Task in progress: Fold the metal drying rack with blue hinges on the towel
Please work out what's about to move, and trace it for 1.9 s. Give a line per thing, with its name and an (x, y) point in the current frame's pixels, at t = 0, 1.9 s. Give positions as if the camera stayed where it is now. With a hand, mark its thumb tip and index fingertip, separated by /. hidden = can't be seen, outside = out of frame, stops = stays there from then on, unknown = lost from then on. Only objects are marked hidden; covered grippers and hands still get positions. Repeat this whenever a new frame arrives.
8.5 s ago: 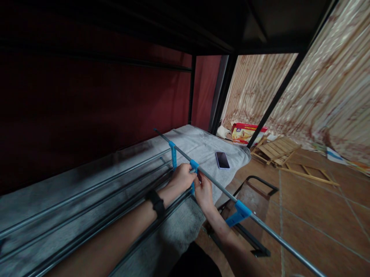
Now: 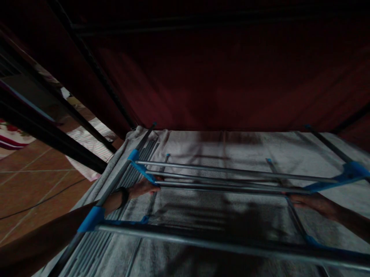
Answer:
metal drying rack with blue hinges: (223, 212) (207, 211)
right hand: (292, 196)/(287, 194) outside/(369, 247)

